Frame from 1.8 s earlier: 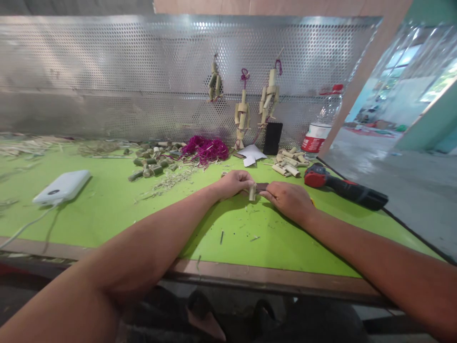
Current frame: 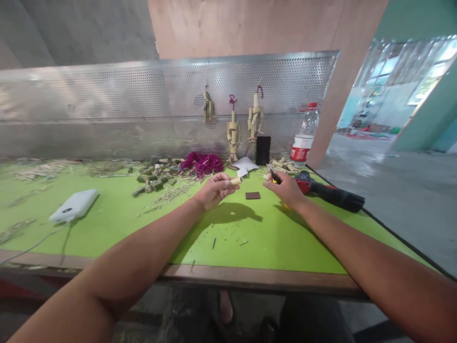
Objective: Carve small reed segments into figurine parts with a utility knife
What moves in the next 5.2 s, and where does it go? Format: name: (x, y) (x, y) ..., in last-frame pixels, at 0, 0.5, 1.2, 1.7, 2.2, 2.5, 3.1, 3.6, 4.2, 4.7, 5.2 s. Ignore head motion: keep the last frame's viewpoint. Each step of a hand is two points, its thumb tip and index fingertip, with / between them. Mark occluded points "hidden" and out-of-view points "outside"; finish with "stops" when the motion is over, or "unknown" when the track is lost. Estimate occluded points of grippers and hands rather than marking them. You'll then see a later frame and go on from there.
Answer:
short pale reed segment: (234, 181) (235, 182) (239, 189) (245, 199) (242, 191) (243, 186) (246, 188) (247, 190) (211, 166) (232, 178) (245, 194)
yellow and black utility knife: (278, 181) (279, 184) (282, 188) (281, 188) (279, 189) (274, 191) (260, 189) (275, 179) hidden hidden (293, 202)
small dark brown sandpaper piece: (253, 195) (253, 195) (253, 195) (253, 195) (253, 195) (253, 195) (253, 195) (253, 195) (253, 195) (251, 179) (252, 186)
left hand: (231, 184)/(229, 181) (234, 185)/(233, 179) (241, 193)/(241, 182) (245, 208)/(249, 201) (246, 189)/(247, 190) (249, 194)/(250, 182) (250, 194)/(252, 191) (248, 196)/(250, 195) (215, 164)/(218, 168) (236, 181)/(240, 178) (251, 199)/(252, 198)

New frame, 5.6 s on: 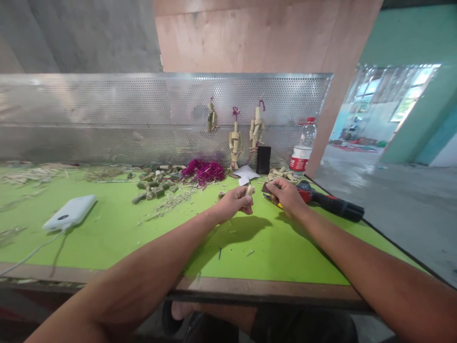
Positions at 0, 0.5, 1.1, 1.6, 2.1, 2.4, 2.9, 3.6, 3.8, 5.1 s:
short pale reed segment: (249, 191) (254, 202) (253, 197) (255, 199) (249, 201) (253, 198) (252, 203) (254, 202) stops
small dark brown sandpaper piece: (267, 190) (259, 193) (269, 188) (267, 191) (257, 198) (265, 191) (256, 200) (258, 198) (256, 199) (268, 193)
left hand: (252, 199)/(253, 198) (258, 204)/(254, 208) (257, 202)/(254, 204) (257, 204)/(254, 204) (255, 205)/(252, 204) (258, 203)/(257, 204) (255, 206)/(254, 209) (259, 204)/(254, 211) (257, 205)/(255, 208) (260, 205)/(256, 207)
right hand: (266, 184)/(268, 190) (258, 189)/(262, 197) (266, 182)/(270, 194) (264, 184)/(271, 197) (257, 189)/(265, 201) (265, 183)/(268, 196) (257, 190)/(265, 202) (256, 190)/(264, 203) (255, 191)/(263, 203) (265, 186)/(270, 197)

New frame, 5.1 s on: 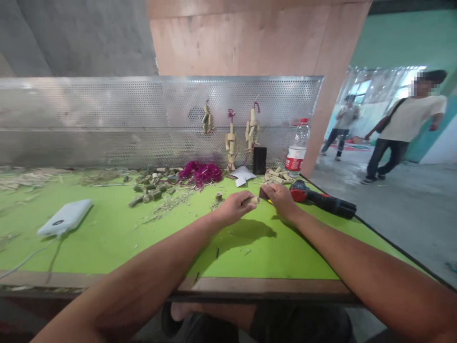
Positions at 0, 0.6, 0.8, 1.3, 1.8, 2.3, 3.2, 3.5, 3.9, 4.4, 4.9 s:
short pale reed segment: (253, 201) (250, 199) hidden hidden hidden (251, 198) (244, 197) (241, 198) (240, 193) (246, 206) (250, 200)
small dark brown sandpaper piece: (264, 193) (262, 192) (252, 200) (251, 201) (253, 201) (267, 189) (253, 200) (254, 194) (253, 190) (251, 199) (261, 196)
left hand: (256, 205)/(253, 207) (255, 205)/(250, 203) (253, 206)/(254, 206) (253, 207)/(250, 208) (253, 204)/(254, 208) (253, 202)/(251, 204) (254, 202)/(248, 205) (246, 195)/(246, 198) (243, 195)/(245, 189) (252, 208)/(248, 211) (256, 207)/(250, 210)
right hand: (261, 186)/(267, 197) (261, 185)/(264, 197) (251, 193)/(260, 204) (252, 193)/(262, 203) (254, 192)/(263, 202) (265, 183)/(269, 194) (253, 189)/(257, 200) (264, 181)/(254, 194) (256, 190)/(258, 195) (249, 189)/(257, 202) (259, 185)/(268, 197)

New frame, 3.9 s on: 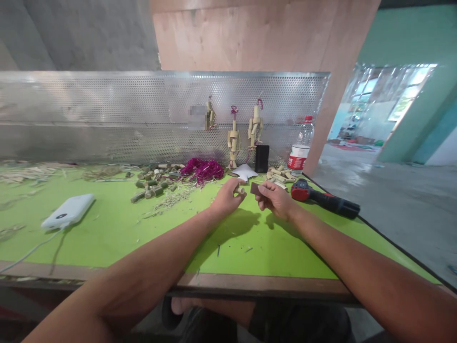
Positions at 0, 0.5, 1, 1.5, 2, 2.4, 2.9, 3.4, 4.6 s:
short pale reed segment: (241, 191) (247, 204) (251, 198) (254, 199) (254, 199) (256, 200) (247, 205) (253, 201) (257, 201)
small dark brown sandpaper piece: (255, 189) (252, 197) (262, 194) (261, 196) (265, 192) (259, 195) (253, 201) (267, 192) (266, 193)
left hand: (245, 193)/(246, 187) (254, 206)/(249, 209) (258, 205)/(251, 209) (259, 207)/(252, 209) (260, 206)/(253, 209) (257, 205)/(253, 208) (258, 208)/(255, 211) (258, 207)/(256, 205) (260, 209)/(257, 206)
right hand: (258, 188)/(259, 193) (251, 188)/(259, 200) (261, 183)/(269, 196) (259, 186)/(269, 198) (262, 184)/(271, 196) (257, 188)/(267, 199) (251, 191)/(262, 202) (267, 181)/(272, 194) (264, 183)/(273, 195)

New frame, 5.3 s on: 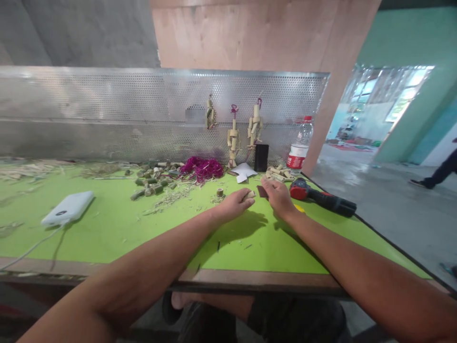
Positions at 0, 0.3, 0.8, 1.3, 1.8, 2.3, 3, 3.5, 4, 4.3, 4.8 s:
small dark brown sandpaper piece: (261, 191) (253, 196) (265, 191) (263, 193) (259, 193) (254, 196) (254, 198) (266, 190) (265, 190) (258, 195) (262, 191)
left hand: (257, 199)/(252, 202) (258, 201)/(255, 204) (256, 201)/(254, 200) (261, 206)/(255, 201) (258, 200)/(254, 205) (258, 202)/(255, 203) (256, 204)/(254, 203) (255, 199)/(256, 192) (252, 198)/(251, 195) (255, 200)/(252, 192) (254, 195)/(255, 193)
right hand: (264, 179)/(270, 193) (253, 187)/(263, 199) (264, 182)/(273, 194) (261, 185)/(270, 196) (258, 185)/(267, 197) (253, 187)/(263, 199) (254, 189)/(263, 201) (267, 178)/(271, 192) (264, 178)/(268, 193) (255, 186)/(260, 201) (264, 179)/(266, 194)

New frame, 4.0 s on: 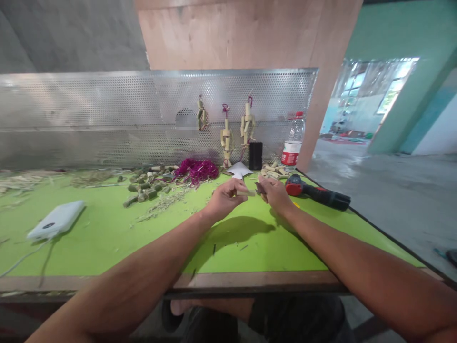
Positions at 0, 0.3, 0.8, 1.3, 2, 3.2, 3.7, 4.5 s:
short pale reed segment: (246, 192) (243, 194) (243, 193) (252, 195) (250, 202) hidden (248, 199) hidden
small dark brown sandpaper piece: (260, 189) (253, 194) (257, 189) (258, 192) (252, 196) (250, 198) (258, 193) (250, 199)
left hand: (247, 198)/(246, 194) (250, 199)/(247, 192) (249, 195)/(250, 192) (255, 203)/(250, 207) (255, 208)/(251, 210) (253, 202)/(252, 208) stops
right hand: (258, 177)/(263, 191) (249, 185)/(256, 200) (258, 178)/(261, 193) (256, 182)/(266, 194) (251, 189)/(262, 199) (247, 189)/(259, 201) (259, 180)/(268, 192) (246, 191)/(259, 202)

